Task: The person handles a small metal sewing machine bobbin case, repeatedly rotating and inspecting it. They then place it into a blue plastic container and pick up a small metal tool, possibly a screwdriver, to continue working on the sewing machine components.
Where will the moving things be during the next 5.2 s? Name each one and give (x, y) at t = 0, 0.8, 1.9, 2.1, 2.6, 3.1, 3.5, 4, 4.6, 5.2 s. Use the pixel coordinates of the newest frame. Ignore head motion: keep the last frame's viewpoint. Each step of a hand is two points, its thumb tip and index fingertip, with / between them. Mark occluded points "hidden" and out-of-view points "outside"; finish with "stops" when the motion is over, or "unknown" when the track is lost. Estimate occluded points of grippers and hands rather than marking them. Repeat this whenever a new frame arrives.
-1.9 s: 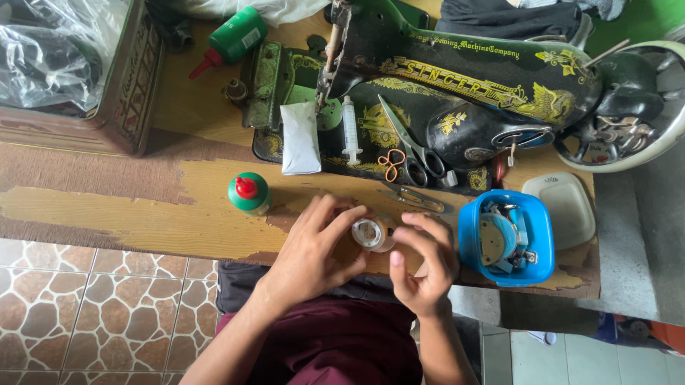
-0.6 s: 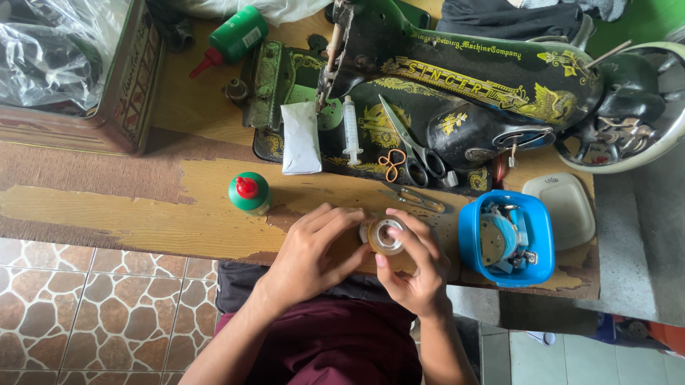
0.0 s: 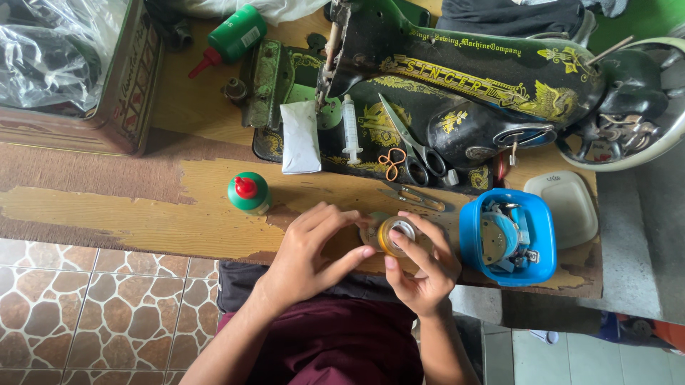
small roll of clear yellowish tape: (398, 235) (394, 238) (396, 243) (397, 252) (384, 228) (364, 186) (354, 185) (354, 189) stops
round blue and silver tin: (374, 228) (374, 228) (374, 228) (374, 228) (374, 228) (374, 228) (374, 228) (374, 228) (374, 228) (359, 232)
left hand: (369, 253)/(359, 218) (371, 252)/(366, 222) (370, 253)/(368, 218) (371, 254)/(373, 226) (368, 251)/(360, 226) (360, 233)/(350, 199) (359, 233)/(354, 203) (360, 232)/(354, 202) (359, 236)/(355, 206) (365, 250)/(356, 215)
right hand: (388, 250)/(394, 229) (379, 254)/(413, 220) (382, 257)/(415, 224) (381, 261)/(414, 235) (377, 245)/(399, 213) (363, 212)/(372, 173) (355, 214)/(359, 191) (366, 223)/(357, 189) (365, 258)/(386, 204) (376, 251)/(406, 211)

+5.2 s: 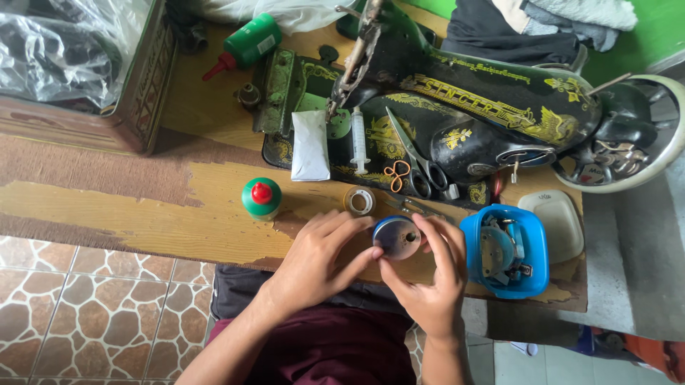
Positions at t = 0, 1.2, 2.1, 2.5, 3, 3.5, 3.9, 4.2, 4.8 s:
round blue and silver tin: (396, 237) (395, 240) (385, 234) (374, 232) (367, 232) stops
left hand: (377, 255)/(369, 221) (383, 266)/(371, 209) (383, 271)/(367, 209) (376, 260)/(359, 201) (370, 261)/(358, 205) (373, 261)/(368, 203) (374, 257)/(364, 199) stops
right hand: (384, 257)/(418, 220) (370, 251)/(416, 229) (375, 250)/(414, 230) (380, 250)/(399, 231) (388, 241)/(392, 234) (388, 252)/(403, 227) (389, 248)/(388, 232) (379, 263)/(380, 257) (389, 250)/(388, 235)

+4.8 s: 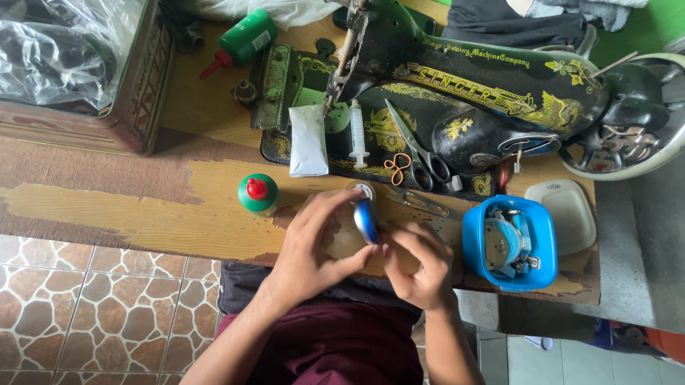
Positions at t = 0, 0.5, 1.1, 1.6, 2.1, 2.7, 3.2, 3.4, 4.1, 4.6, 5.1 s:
left hand: (372, 250)/(357, 190) (369, 246)/(347, 184) (372, 252)/(355, 205) (370, 251)/(356, 198) (374, 251)/(356, 201) (375, 246)/(354, 190) (374, 250)/(365, 201) (375, 249)/(358, 197) (368, 248)/(355, 193) (372, 248)/(349, 183) (377, 246)/(367, 189)
right hand: (389, 242)/(388, 227) (398, 233)/(396, 211) (381, 251)/(382, 238) (392, 233)/(387, 216) (380, 250)/(381, 239) (380, 243)/(381, 237) (389, 242)/(384, 220) (384, 241)/(386, 229) (384, 240)/(381, 214) (386, 239)/(382, 218) (403, 232)/(412, 210)

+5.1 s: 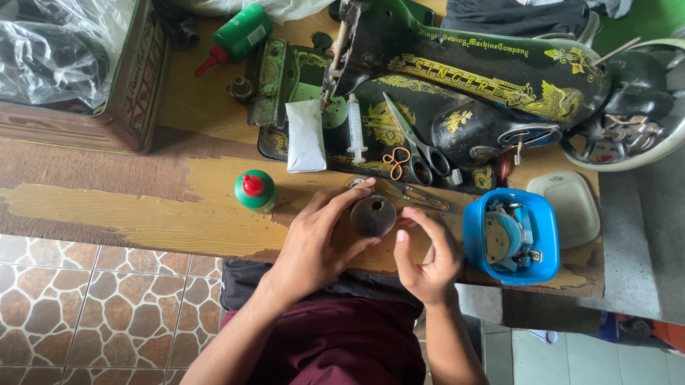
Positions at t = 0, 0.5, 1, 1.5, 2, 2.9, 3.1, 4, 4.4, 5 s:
round blue and silver tin: (372, 216) (371, 216) (372, 216) (370, 219) (370, 211) (361, 216) (355, 218) (357, 223) stops
left hand: (376, 244)/(366, 187) (371, 240)/(365, 187) (376, 244)/(364, 188) (377, 246)/(360, 191) (372, 240)/(358, 186) (375, 243)/(349, 187) (375, 243)/(347, 188) (374, 248)/(358, 193) (374, 247)/(351, 190) (377, 247)/(348, 192)
right hand: (403, 230)/(412, 208) (392, 236)/(397, 218) (389, 237)/(388, 210) (395, 230)/(392, 203) (392, 230)/(402, 199) (386, 233)/(396, 205) (384, 239)/(382, 218) (377, 245)/(373, 218) (382, 237)/(379, 218) (376, 243)/(376, 233)

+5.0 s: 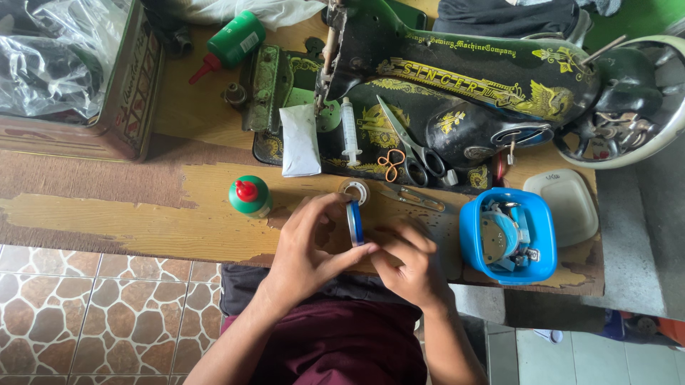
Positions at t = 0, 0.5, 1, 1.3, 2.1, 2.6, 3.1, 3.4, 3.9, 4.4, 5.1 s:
round blue and silver tin: (354, 224) (357, 225) (355, 224) (358, 222) (354, 222) (353, 220) (355, 225) (352, 225) (352, 226) (338, 233) (355, 241)
left hand: (372, 249)/(342, 195) (370, 251)/(359, 197) (369, 250)/(350, 194) (370, 247)/(347, 193) (367, 248)/(345, 187) (366, 246)/(339, 190) (365, 250)/(360, 198) (367, 251)/(338, 185) (368, 253)/(344, 202) (365, 246)/(342, 200) (375, 280)/(350, 200)
right hand: (371, 245)/(372, 235) (379, 242)/(381, 225) (376, 241)/(376, 216) (382, 239)/(380, 215) (380, 240)/(375, 211) (378, 240)/(376, 227) (383, 238)/(386, 213) (384, 238)/(373, 216) (371, 252)/(370, 242) (371, 249)/(361, 236) (364, 255)/(365, 228)

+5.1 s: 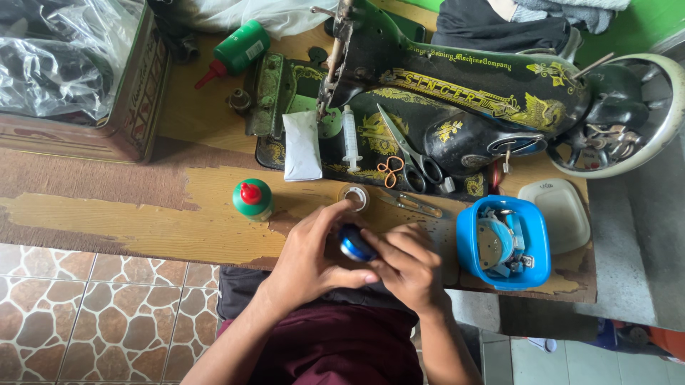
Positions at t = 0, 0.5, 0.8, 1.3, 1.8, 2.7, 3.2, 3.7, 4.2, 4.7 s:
round blue and silver tin: (356, 243) (380, 236) (374, 242) (382, 248) (382, 255) (383, 242) (377, 243) (368, 243) (364, 238) (363, 240)
left hand: (376, 281)/(352, 202) (360, 241)/(359, 222) (357, 241)/(355, 222) (365, 245)/(365, 226) (368, 260)/(368, 235) (371, 264)/(369, 213) (376, 268)/(378, 214) (374, 269)/(360, 215) (371, 264)/(356, 209) (376, 269)/(356, 212)
right hand: (364, 257)/(366, 230) (388, 244)/(393, 248) (378, 252)/(388, 256) (388, 256)/(402, 259) (384, 261)/(404, 264) (382, 250)/(392, 248) (373, 256)/(386, 248) (392, 244)/(388, 230) (392, 243)/(395, 219) (392, 240)/(395, 224)

